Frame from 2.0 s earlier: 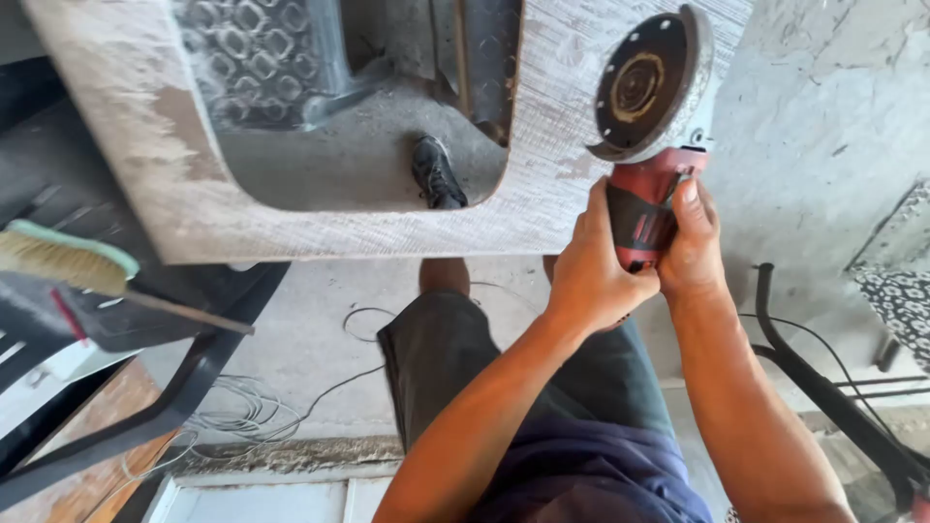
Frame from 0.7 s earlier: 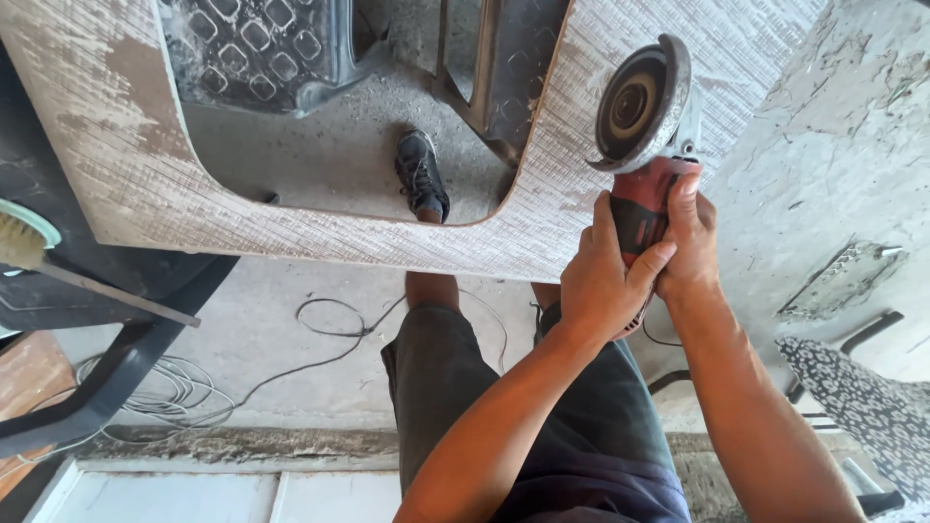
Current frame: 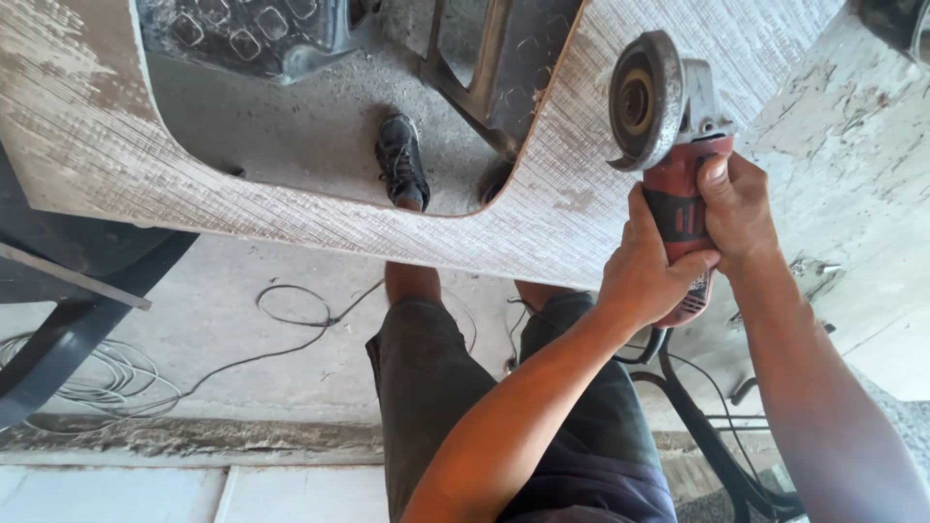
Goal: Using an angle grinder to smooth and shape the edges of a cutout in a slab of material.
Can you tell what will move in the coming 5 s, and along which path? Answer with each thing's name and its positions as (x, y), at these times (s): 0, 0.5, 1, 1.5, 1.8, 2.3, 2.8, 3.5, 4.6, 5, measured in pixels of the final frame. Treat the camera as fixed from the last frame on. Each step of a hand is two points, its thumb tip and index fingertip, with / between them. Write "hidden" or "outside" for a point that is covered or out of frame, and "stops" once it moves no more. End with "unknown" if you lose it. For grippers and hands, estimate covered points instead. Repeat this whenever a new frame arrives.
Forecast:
red angle grinder: (677, 166) (677, 158) (669, 156) (668, 156) (667, 158) (659, 159) (659, 160) (663, 161) (679, 156) (688, 152)
left hand: (714, 254)/(637, 183) (719, 245)/(644, 177) (709, 243)/(632, 174) (704, 242)/(634, 174) (698, 245)/(632, 175) (683, 251)/(623, 176) (679, 252)/(621, 178) (686, 252)/(626, 177) (724, 239)/(646, 174) (742, 231)/(659, 171)
right hand: (711, 161)/(688, 170) (714, 152)/(698, 169) (704, 151)/(689, 170) (702, 151)/(685, 168) (702, 154)/(691, 178) (692, 148)/(675, 182) (691, 151)/(678, 183) (690, 150)/(675, 178) (704, 157)/(696, 163) (712, 151)/(712, 155)

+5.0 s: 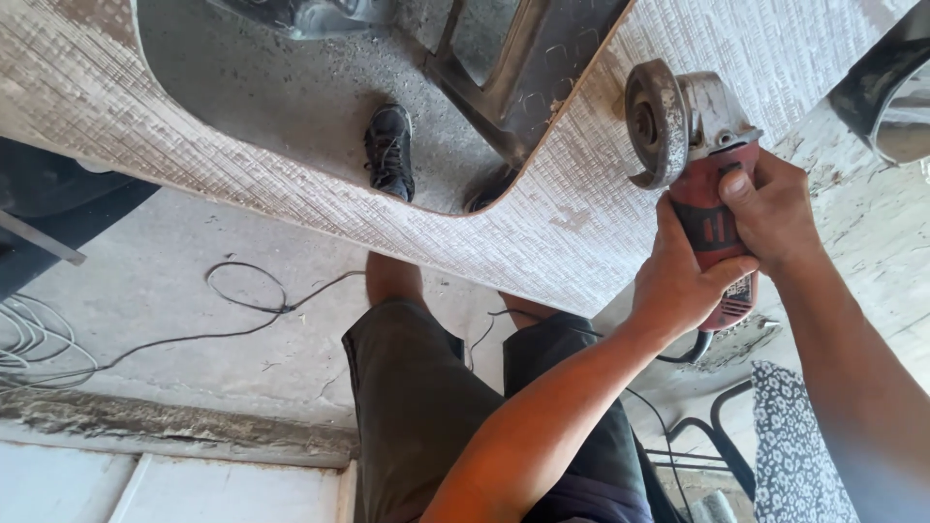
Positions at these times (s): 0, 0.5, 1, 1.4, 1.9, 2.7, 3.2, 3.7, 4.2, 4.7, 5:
red angle grinder: (702, 176) (710, 175) (716, 175) (720, 176) (718, 174) (683, 190) (656, 190) (644, 183) (637, 186) (634, 186) (630, 187)
left hand: (752, 260)/(669, 191) (768, 254)/(678, 189) (780, 253)/(694, 192) (785, 251)/(698, 188) (783, 251)/(700, 193) (711, 284)/(648, 205) (648, 289)/(612, 195) (628, 279)/(602, 186) (616, 280)/(596, 187) (606, 280)/(594, 185) (594, 273)/(590, 176)
right hand: (728, 177)/(719, 185) (735, 176)/(723, 172) (738, 180)/(725, 169) (742, 178)/(724, 162) (740, 180)/(729, 167) (708, 188)/(695, 206) (691, 197)/(653, 218) (675, 199)/(637, 217) (672, 201)/(631, 220) (661, 208)/(620, 220) (652, 206)/(607, 213)

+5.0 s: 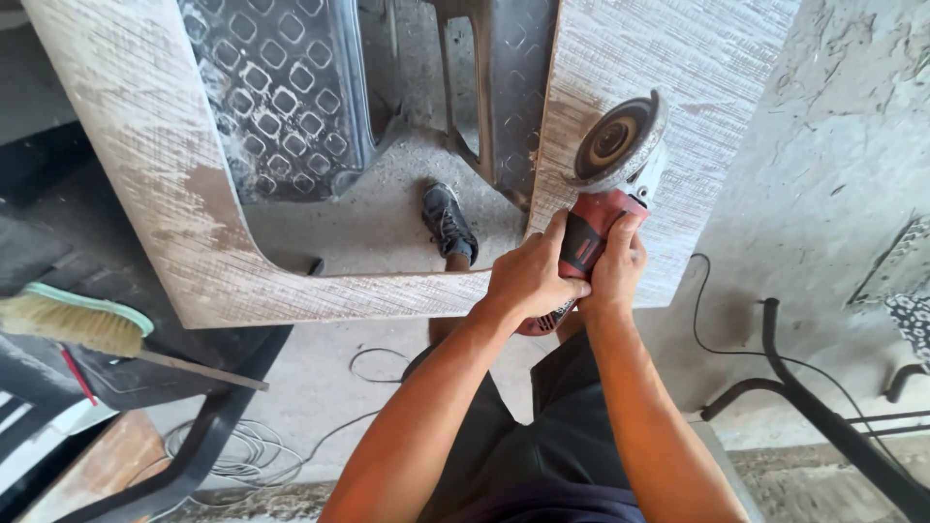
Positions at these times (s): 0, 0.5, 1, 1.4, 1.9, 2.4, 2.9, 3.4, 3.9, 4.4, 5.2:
red angle grinder: (603, 206) (595, 202) (593, 202) (595, 202) (612, 207) (647, 198) (649, 192) (651, 187) (660, 179) (676, 178) (686, 172)
left hand: (590, 290)/(564, 213) (567, 280)/(555, 202) (568, 281)/(553, 202) (580, 285)/(559, 207) (616, 292)/(575, 217) (676, 277)/(613, 212) (685, 268)/(618, 205) (688, 262)/(621, 201) (705, 252)/(632, 196) (747, 237)/(659, 198) (763, 224)/(677, 193)
right hand: (634, 211)/(603, 228) (619, 214)/(584, 222) (616, 216)/(587, 225) (625, 210)/(597, 224) (642, 211)/(627, 234) (677, 192)/(672, 210) (667, 186)/(666, 204) (666, 181)/(667, 197) (673, 175)/(681, 183) (699, 171)/(705, 167) (701, 168)/(695, 153)

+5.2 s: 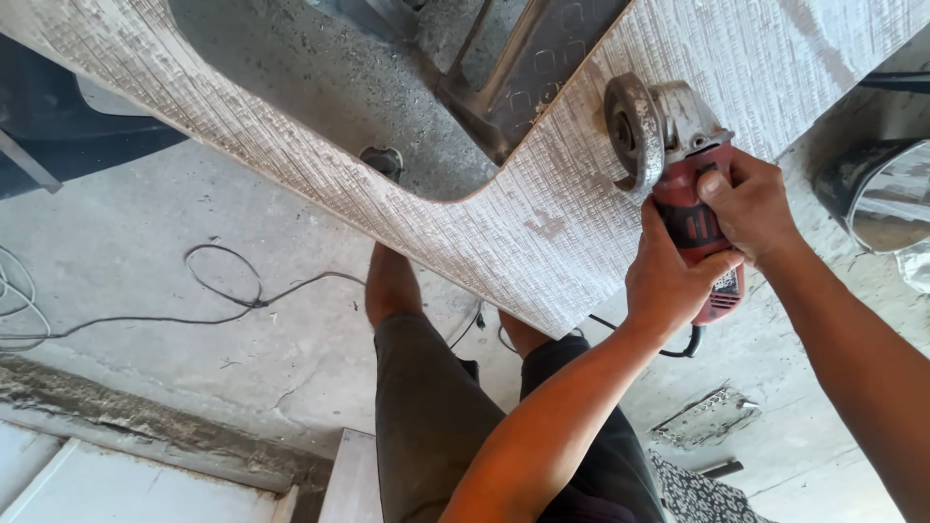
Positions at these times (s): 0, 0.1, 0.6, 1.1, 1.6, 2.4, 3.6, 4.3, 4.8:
red angle grinder: (684, 179) (685, 179) (678, 179) (661, 186) (645, 198) (590, 164) (590, 174) (627, 193) (669, 200)
left hand: (738, 253)/(663, 198) (741, 250)/(664, 195) (735, 251)/(659, 197) (699, 276)/(634, 200) (638, 289)/(605, 195) (540, 225)/(558, 141) (559, 238)/(563, 150) (630, 274)/(600, 183) (717, 276)/(643, 209)
right hand: (704, 179)/(690, 177) (704, 178)/(687, 175) (696, 181)/(689, 175) (674, 180)/(672, 195) (681, 217)/(644, 238) (606, 194)/(570, 198) (605, 201)/(576, 215) (641, 200)/(626, 222) (698, 201)/(681, 204)

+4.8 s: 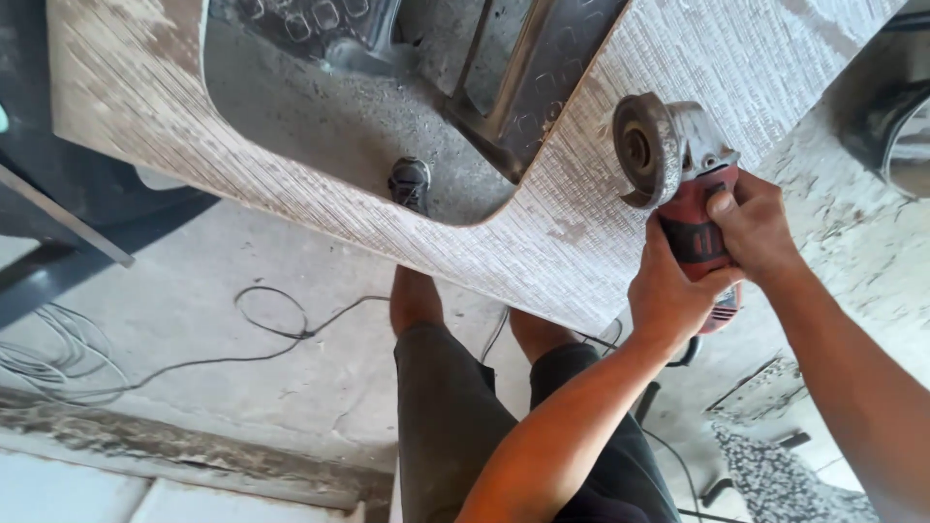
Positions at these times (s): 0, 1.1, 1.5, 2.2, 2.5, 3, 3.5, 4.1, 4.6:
red angle grinder: (686, 199) (699, 169) (684, 171) (654, 175) (651, 184) (627, 175) (616, 173) (604, 159) (601, 173)
left hand: (742, 270)/(662, 211) (764, 229)/(684, 181) (743, 240)/(672, 191) (679, 260)/(628, 185) (668, 267)/(620, 188) (624, 247)/(592, 171) (601, 249)/(584, 169) (567, 224)/(574, 144) (576, 238)/(573, 160)
right hand: (715, 197)/(700, 198) (716, 166)/(706, 157) (705, 172)/(694, 167) (676, 174)/(669, 195) (678, 188)/(666, 215) (650, 186)/(636, 209) (641, 187)/(619, 208) (621, 190)/(590, 197) (619, 200)/(594, 217)

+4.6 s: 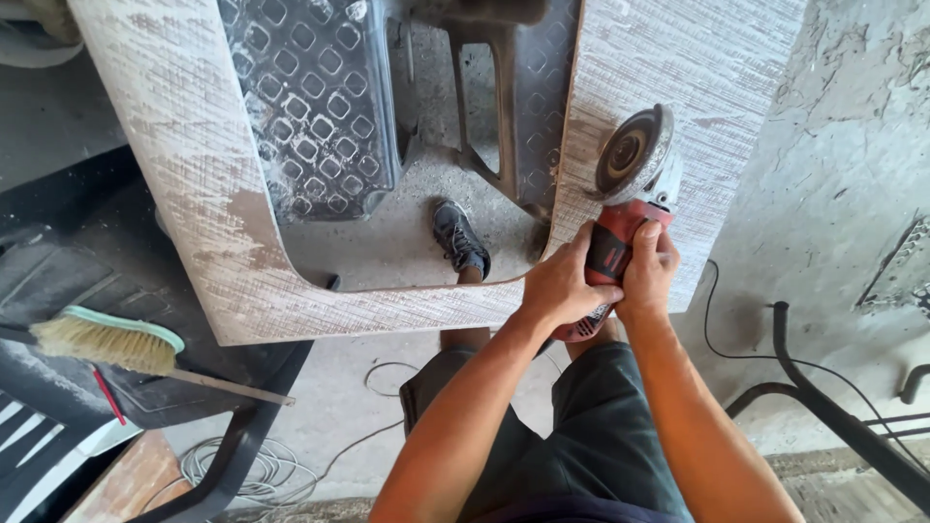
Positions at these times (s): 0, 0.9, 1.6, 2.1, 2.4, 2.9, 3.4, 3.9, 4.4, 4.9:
red angle grinder: (623, 215) (675, 217) (688, 203) (694, 193) (699, 192) (692, 197) (676, 209) (662, 210) (659, 208) (648, 211)
left hand: (624, 295)/(594, 222) (720, 293)/(653, 235) (751, 273)/(671, 222) (761, 261)/(679, 214) (771, 248)/(694, 214) (761, 270)/(678, 219) (723, 299)/(652, 234) (700, 296)/(635, 232) (692, 294)/(633, 227) (674, 301)/(620, 231)
right hand: (650, 221)/(635, 240) (685, 206)/(690, 212) (702, 191)/(707, 196) (703, 181)/(714, 181) (714, 189)/(709, 175) (700, 183)/(708, 186) (700, 193)/(699, 206) (682, 199)/(684, 212) (677, 201)/(679, 215) (673, 207)/(667, 223)

